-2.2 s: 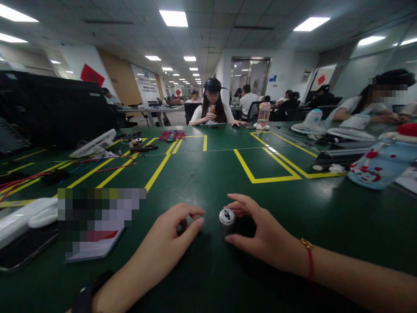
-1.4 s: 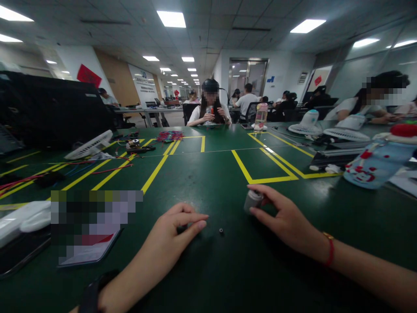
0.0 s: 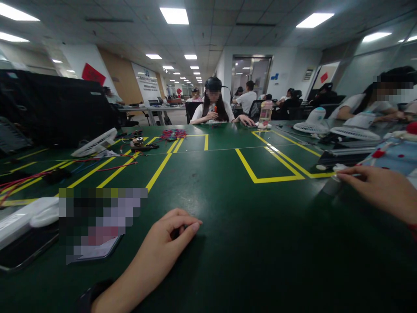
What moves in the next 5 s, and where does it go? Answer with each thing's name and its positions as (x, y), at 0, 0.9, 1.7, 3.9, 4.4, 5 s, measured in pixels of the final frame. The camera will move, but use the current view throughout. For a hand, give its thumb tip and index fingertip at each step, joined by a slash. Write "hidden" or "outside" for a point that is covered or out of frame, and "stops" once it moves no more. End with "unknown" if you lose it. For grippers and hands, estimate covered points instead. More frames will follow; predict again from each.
small silver cylindrical motor: (334, 183) hidden (229, 226) hidden hidden (277, 220)
left hand: (200, 224)/(204, 229) (200, 224)/(205, 229) (221, 221)/(228, 216) (190, 227)/(198, 227) stops

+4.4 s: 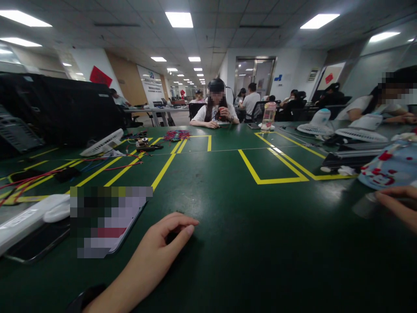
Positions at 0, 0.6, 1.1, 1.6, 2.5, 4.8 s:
small silver cylindrical motor: hidden (280, 221) (233, 227) (242, 229) (368, 204) hidden
tiny black gear: hidden hidden (233, 221) (223, 216) (230, 235) hidden
left hand: (193, 226)/(200, 227) (193, 226)/(201, 228) (225, 224)/(232, 220) (222, 214)/(226, 221) (196, 225)/(201, 225) (198, 225)/(202, 235)

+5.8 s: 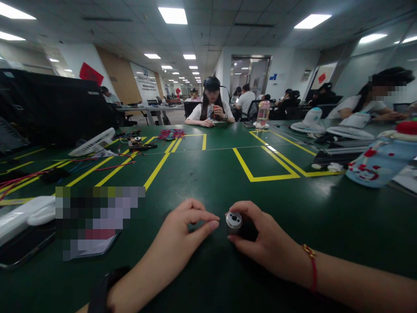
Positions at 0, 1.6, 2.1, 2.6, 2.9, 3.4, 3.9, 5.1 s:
small silver cylindrical motor: (234, 224) (342, 198) (335, 197) (329, 195) (230, 231) (231, 228) (247, 217) hidden
tiny black gear: (218, 219) hidden hidden hidden hidden (229, 217) (224, 234) hidden
left hand: (218, 222)/(223, 222) (189, 226)/(193, 233) (189, 226)/(194, 235) (190, 227)/(195, 235) (189, 229)/(194, 236) (226, 215)/(233, 219) (215, 230)/(222, 224) (188, 229)/(195, 230)
right hand: (235, 239)/(231, 213) (337, 182)/(334, 180) unknown

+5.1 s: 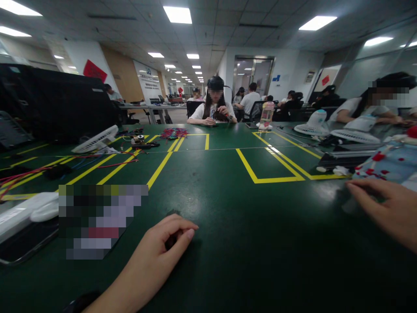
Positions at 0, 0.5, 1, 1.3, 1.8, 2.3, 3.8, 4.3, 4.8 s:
small silver cylindrical motor: hidden hidden (313, 199) (231, 230) (238, 228) (269, 207) hidden hidden hidden
tiny black gear: hidden hidden hidden hidden (228, 212) (229, 237) hidden hidden hidden
left hand: (193, 230)/(199, 231) (193, 231)/(199, 234) (195, 229)/(201, 233) (194, 233)/(201, 234) (226, 216)/(231, 219) (210, 227)/(216, 221) (190, 231)/(195, 234) stops

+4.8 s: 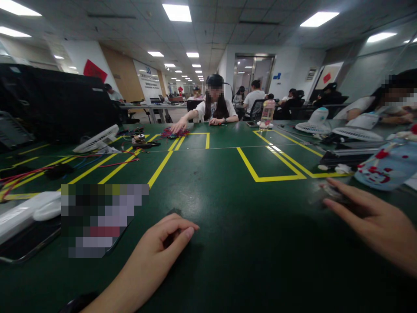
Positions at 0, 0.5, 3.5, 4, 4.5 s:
small silver cylindrical motor: hidden (235, 226) hidden (236, 229) (244, 223)
tiny black gear: hidden (236, 219) hidden hidden (229, 209)
left hand: (193, 228)/(199, 232) (210, 223)/(215, 217) (192, 233)/(197, 239) (194, 233)/(199, 239) (228, 211)/(233, 214)

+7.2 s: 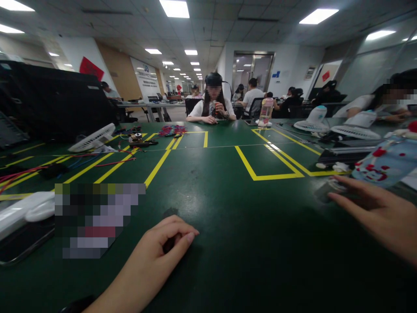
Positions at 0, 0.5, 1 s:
small silver cylindrical motor: (329, 190) (230, 227) (238, 226)
left hand: (194, 232)/(200, 240) (208, 227)/(215, 220) (224, 226)/(231, 228)
right hand: (325, 202)/(322, 182) (237, 243)/(231, 202) (244, 241)/(238, 212)

